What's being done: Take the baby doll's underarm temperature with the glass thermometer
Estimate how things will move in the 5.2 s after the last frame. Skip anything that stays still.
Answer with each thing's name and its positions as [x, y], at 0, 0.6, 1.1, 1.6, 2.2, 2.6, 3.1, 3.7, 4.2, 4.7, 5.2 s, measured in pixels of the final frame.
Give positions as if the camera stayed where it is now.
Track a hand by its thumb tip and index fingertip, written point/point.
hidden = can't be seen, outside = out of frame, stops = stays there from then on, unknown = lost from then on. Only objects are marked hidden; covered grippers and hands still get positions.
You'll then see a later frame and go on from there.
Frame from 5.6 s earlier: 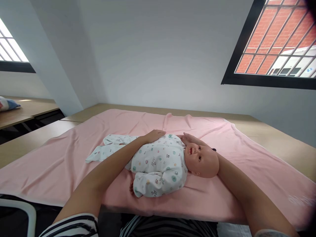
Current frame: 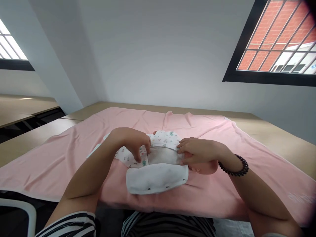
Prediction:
glass thermometer with blue end: hidden hidden hidden [177, 137] [178, 134] [185, 116] [179, 92] [181, 95] [181, 96] [181, 97] [190, 114]
left hand: [139, 163]/[149, 158] [146, 135]/[151, 135] [148, 134]/[150, 131] [148, 137]/[151, 135] [148, 137]/[151, 134] [163, 127]/[167, 118] [159, 94]/[155, 90] [159, 99]/[160, 97] [160, 102]/[160, 94] [161, 102]/[160, 95] [158, 123]/[157, 123]

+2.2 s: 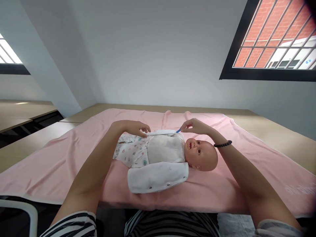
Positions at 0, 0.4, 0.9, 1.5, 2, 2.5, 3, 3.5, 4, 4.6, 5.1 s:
glass thermometer with blue end: [176, 133] [182, 114] [174, 92] [176, 95] [176, 96] [176, 96] [188, 113] [195, 132] stops
left hand: [148, 137]/[150, 134] [161, 126]/[165, 118] [156, 94]/[152, 91] [156, 99]/[157, 97] [157, 102]/[157, 94] [158, 102]/[157, 96] [157, 123]/[155, 123] [149, 134]/[149, 134] [147, 127]/[148, 127] [142, 158]/[140, 153] unknown
right hand: [182, 131]/[181, 132] [189, 110]/[196, 111] [191, 95]/[195, 91] [199, 95]/[198, 95] [195, 101]/[197, 94] [194, 102]/[195, 97] [196, 115]/[196, 114] [195, 131]/[194, 129] [187, 133]/[179, 132] [192, 174]/[181, 163] unknown

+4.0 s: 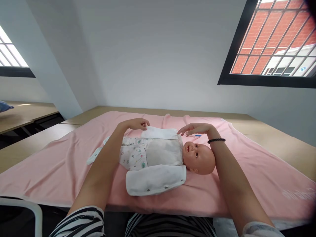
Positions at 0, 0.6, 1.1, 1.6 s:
left hand: [147, 130]/[147, 130] [141, 160]/[139, 155] unknown
right hand: [186, 136]/[178, 135] [189, 176]/[179, 165] unknown

